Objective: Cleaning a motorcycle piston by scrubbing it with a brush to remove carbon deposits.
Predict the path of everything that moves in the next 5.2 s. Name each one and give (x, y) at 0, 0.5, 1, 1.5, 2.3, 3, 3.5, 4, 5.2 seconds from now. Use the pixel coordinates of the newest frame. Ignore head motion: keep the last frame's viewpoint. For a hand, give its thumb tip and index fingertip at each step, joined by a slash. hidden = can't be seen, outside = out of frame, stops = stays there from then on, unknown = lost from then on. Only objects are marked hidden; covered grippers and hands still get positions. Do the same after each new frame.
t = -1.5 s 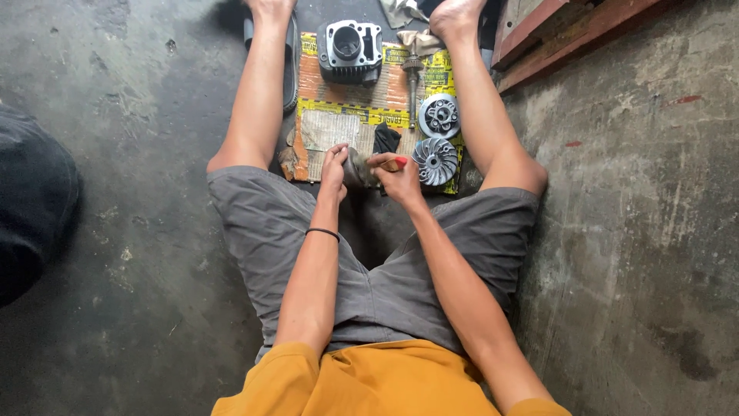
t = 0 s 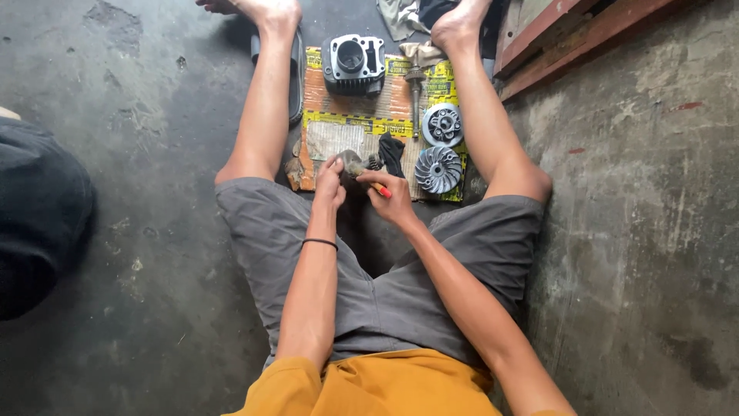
wooden paintbrush with red tip: (369, 181) (370, 180) (371, 172) (384, 164) (399, 168) (399, 162) stops
round metal engine part with shaft: (352, 166) (349, 158) (352, 169) (358, 163) (362, 157) (368, 165) (369, 163) (368, 162) (373, 155)
left hand: (339, 156)/(331, 154) (331, 145)/(327, 142) (341, 158)/(336, 146) (354, 158)/(347, 145) (361, 150)/(351, 138) (375, 181)/(359, 151) (376, 165)/(362, 149) (372, 161)/(359, 147) (381, 179)/(365, 137)
right hand: (371, 189)/(357, 179) (363, 187)/(354, 175) (361, 173)/(359, 152) (376, 168)/(372, 142) (386, 176)/(382, 151) (390, 167)/(389, 140) (394, 166)/(391, 142) (392, 172)/(388, 148) (395, 167)/(393, 141)

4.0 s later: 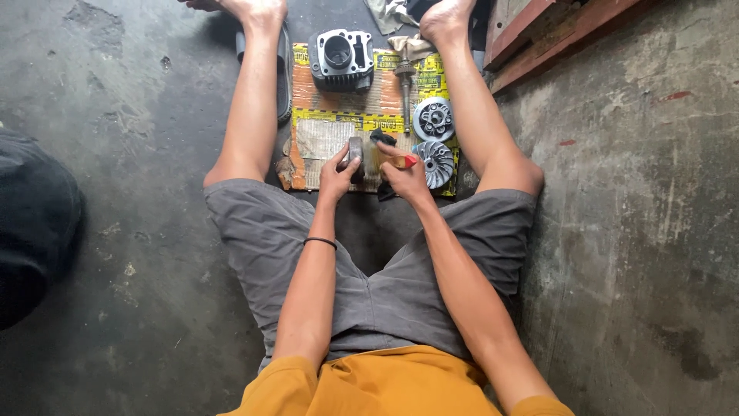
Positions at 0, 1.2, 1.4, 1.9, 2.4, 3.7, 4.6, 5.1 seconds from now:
left hand: (361, 157)/(347, 143) (370, 175)/(352, 133) (365, 167)/(347, 130) (361, 169)/(341, 137) (364, 164)/(346, 140) (361, 161)/(347, 135) (362, 176)/(351, 135) (364, 177)/(346, 142)

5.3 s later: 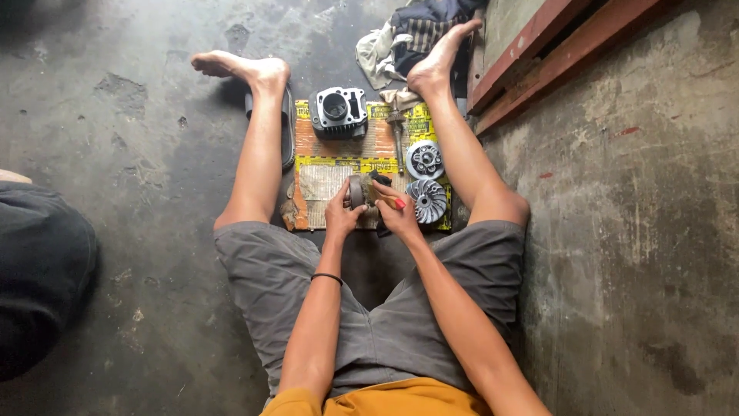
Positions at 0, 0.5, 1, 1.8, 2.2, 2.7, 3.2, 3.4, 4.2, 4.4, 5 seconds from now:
left hand: (366, 209)/(347, 179) (364, 204)/(347, 178) (361, 203)/(346, 178) (359, 203)/(343, 177) (359, 203)/(343, 177) (359, 204)/(343, 177) (358, 199)/(345, 173) (362, 208)/(351, 183) (349, 190)/(340, 177) (343, 188)/(341, 175) (356, 195)/(347, 177)

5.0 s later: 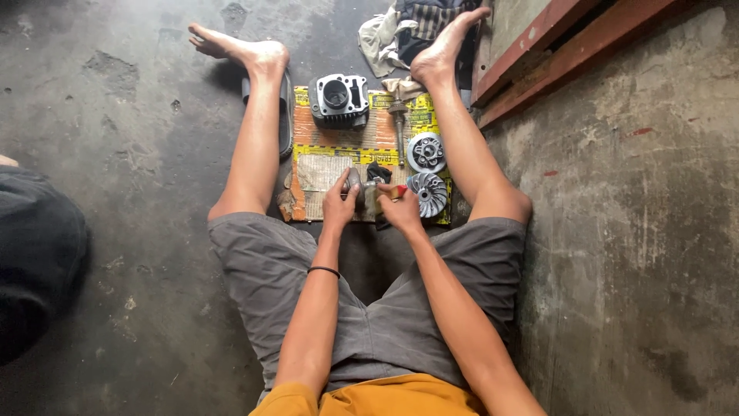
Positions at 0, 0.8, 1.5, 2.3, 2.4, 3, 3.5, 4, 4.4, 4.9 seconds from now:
left hand: (357, 187)/(347, 169) (361, 199)/(347, 171) (362, 198)/(343, 175) (362, 193)/(346, 182) (361, 192)/(346, 181) (359, 191)/(349, 176) (352, 182)/(354, 172) (342, 204)/(353, 176) (358, 206)/(354, 175) (361, 199)/(353, 175)

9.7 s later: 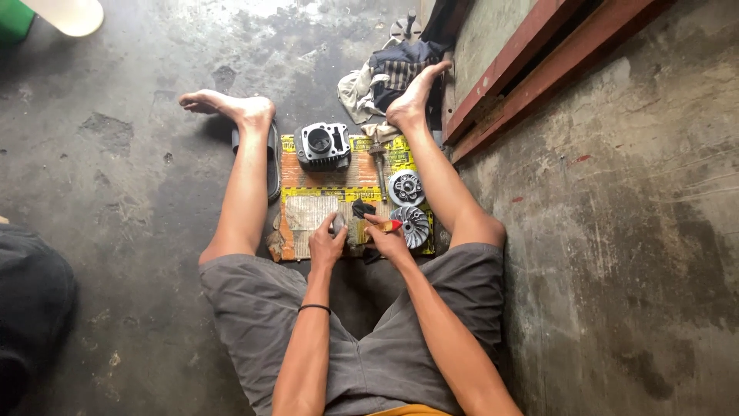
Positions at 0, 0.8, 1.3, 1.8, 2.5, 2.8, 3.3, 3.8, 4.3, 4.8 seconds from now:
left hand: (345, 227)/(334, 213) (347, 232)/(337, 213) (336, 219)/(342, 214) (332, 246)/(339, 212) (345, 248)/(339, 212) (346, 249)/(338, 212) (349, 250)/(339, 211) (349, 249)/(339, 211) (347, 249)/(338, 211) (349, 242)/(335, 209)

